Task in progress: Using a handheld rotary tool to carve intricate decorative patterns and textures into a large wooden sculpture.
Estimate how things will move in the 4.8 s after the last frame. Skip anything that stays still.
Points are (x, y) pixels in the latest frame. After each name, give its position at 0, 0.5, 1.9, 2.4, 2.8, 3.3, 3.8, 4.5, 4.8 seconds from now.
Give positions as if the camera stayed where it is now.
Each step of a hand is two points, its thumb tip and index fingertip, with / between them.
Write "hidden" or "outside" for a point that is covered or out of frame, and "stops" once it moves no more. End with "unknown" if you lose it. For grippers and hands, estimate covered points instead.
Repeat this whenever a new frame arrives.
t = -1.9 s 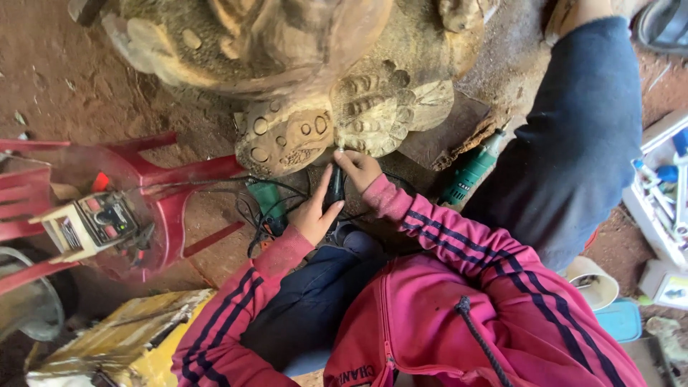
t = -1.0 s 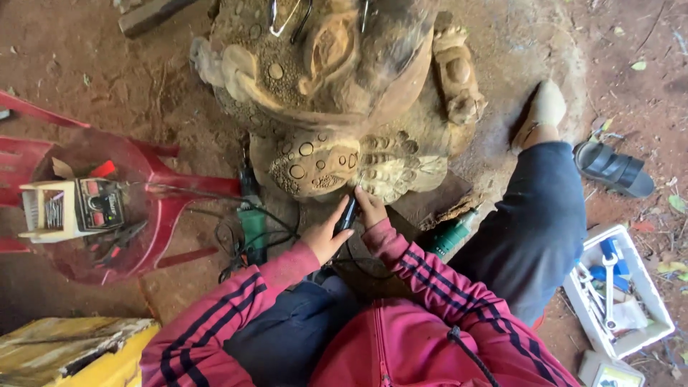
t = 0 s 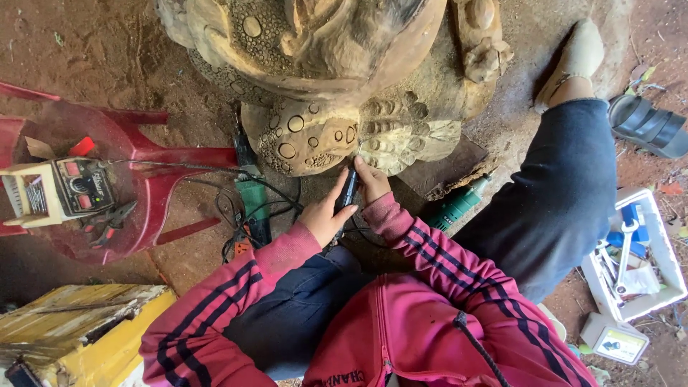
black rotary carving handpiece: (347, 187) (347, 186) (358, 193) (438, 202) (452, 165) stops
left hand: (355, 208)/(346, 170) (356, 204)/(346, 166) (364, 213)/(355, 174) (456, 203)/(423, 170) (470, 166)/(439, 150) (467, 165)/(444, 146) (469, 167)/(450, 149) (465, 166)/(439, 146) (468, 167)/(441, 146)
right hand: (358, 158)/(351, 171) (360, 153)/(345, 166) (365, 162)/(360, 179) (411, 176)/(417, 183) (420, 155)/(429, 156) (415, 151)/(431, 151) stops

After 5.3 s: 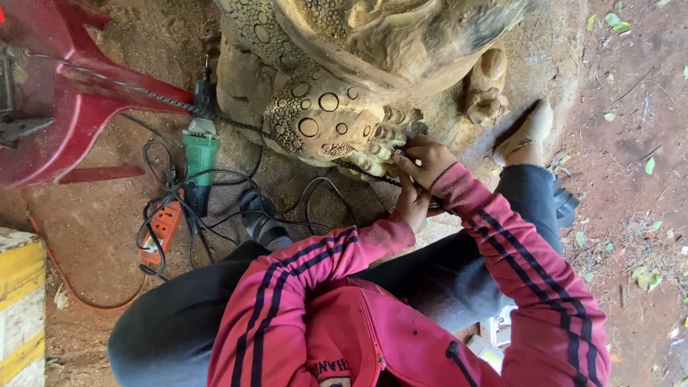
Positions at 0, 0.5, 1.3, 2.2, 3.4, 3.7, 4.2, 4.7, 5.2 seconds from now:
black rotary carving handpiece: (419, 182) (418, 181) (427, 177) (427, 171) (434, 152) (432, 151) (433, 151) (432, 143) (429, 145)
left hand: (428, 185)/(414, 164) (423, 186)/(411, 165) (431, 189)/(420, 159) (432, 187)/(415, 152) (462, 158)/(443, 142) (461, 156)/(441, 143) (459, 144)/(440, 141) (456, 139)/(440, 137) (447, 144)/(413, 129)
right hand: (394, 157)/(409, 163) (395, 158)/(409, 163) (406, 153)/(416, 158) (411, 148)/(422, 158) (409, 130)/(422, 138) (404, 131)/(415, 137) (409, 133)/(418, 140) (408, 119)/(420, 129) (402, 122)/(416, 128)

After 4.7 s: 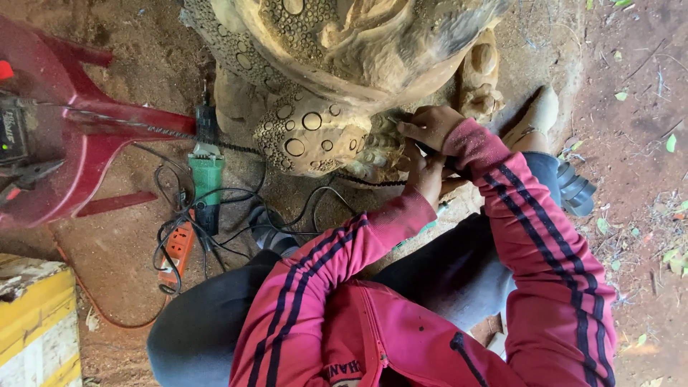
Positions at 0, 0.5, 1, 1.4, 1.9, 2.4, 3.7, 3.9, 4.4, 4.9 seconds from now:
left hand: (448, 145)/(433, 142) (437, 151)/(404, 137) (439, 152)/(407, 142) (435, 147)/(402, 141) (446, 146)/(420, 131) (444, 147)/(416, 132) (440, 158)/(410, 143) (445, 155)/(423, 142) (449, 154)/(437, 146) (444, 148)/(437, 145)

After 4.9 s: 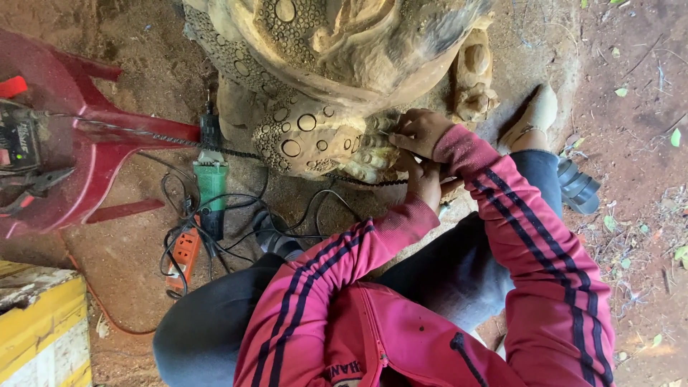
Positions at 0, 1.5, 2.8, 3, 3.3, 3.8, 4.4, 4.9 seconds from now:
black rotary carving handpiece: (418, 157) (420, 154) (415, 182) (413, 181) (411, 182) (411, 183) (414, 180) (422, 187)
left hand: (439, 150)/(432, 147) (447, 149)/(435, 145) (426, 186)/(414, 171) (426, 186)/(412, 168) (426, 186)/(410, 168) (423, 186)/(409, 171) (431, 179)/(412, 165) (434, 189)/(412, 157)
right hand: (390, 142)/(399, 142) (394, 135)/(404, 138) (388, 163)/(399, 162) (387, 161)/(399, 161) (384, 163)/(398, 161) (379, 163)/(392, 158) (385, 162)/(397, 162) (405, 154)/(414, 167)

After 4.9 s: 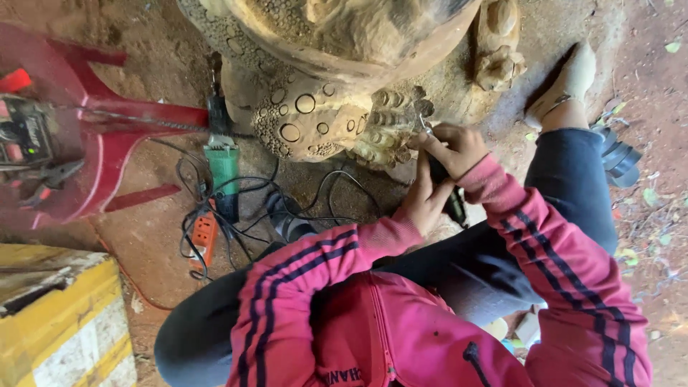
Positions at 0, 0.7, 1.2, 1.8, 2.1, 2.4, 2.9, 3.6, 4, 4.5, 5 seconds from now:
black rotary carving handpiece: (439, 172) (354, 168) (356, 165) (350, 162) (349, 165) (347, 156) (339, 157) (342, 153) (344, 152) (340, 155) (333, 165)
left hand: (451, 175)/(428, 140) (357, 185)/(357, 151) (363, 185)/(364, 143) (350, 186)/(360, 148) (350, 185)/(362, 149) (354, 184)/(368, 151) (341, 185)/(361, 152) (341, 183)/(363, 149) (344, 181)/(364, 147) (345, 185)/(356, 147) (338, 193)/(351, 156)
right hand: (420, 137)/(430, 151) (376, 144)/(362, 159) (371, 137)/(362, 153) (362, 140)/(346, 156) (364, 141)/(345, 155) (365, 138)/(343, 149) (356, 141)/(333, 149) (362, 138)/(340, 150) (364, 136)/(343, 147) (352, 139)/(333, 157) (345, 148)/(328, 166)

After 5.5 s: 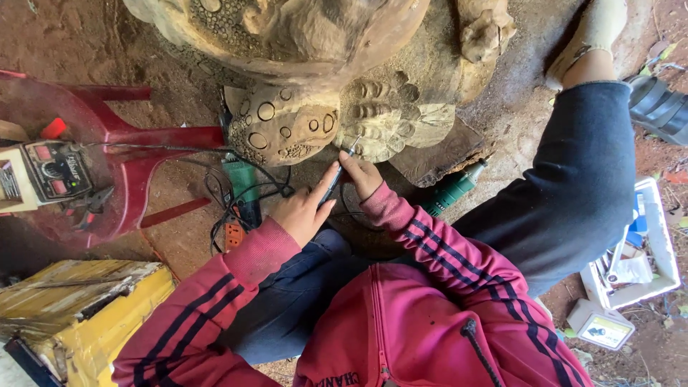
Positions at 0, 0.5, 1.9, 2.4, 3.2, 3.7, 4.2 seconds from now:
left hand: (331, 205)/(334, 166) (335, 196)/(337, 158) (332, 191)/(337, 155) (332, 189)/(336, 153) (325, 202)/(331, 164) stops
right hand: (341, 155)/(336, 175) (344, 145)/(337, 166) (344, 144)/(336, 160) (342, 142)/(335, 151) (341, 151)/(331, 161) (345, 154)/(331, 155) (345, 155)/(330, 155)

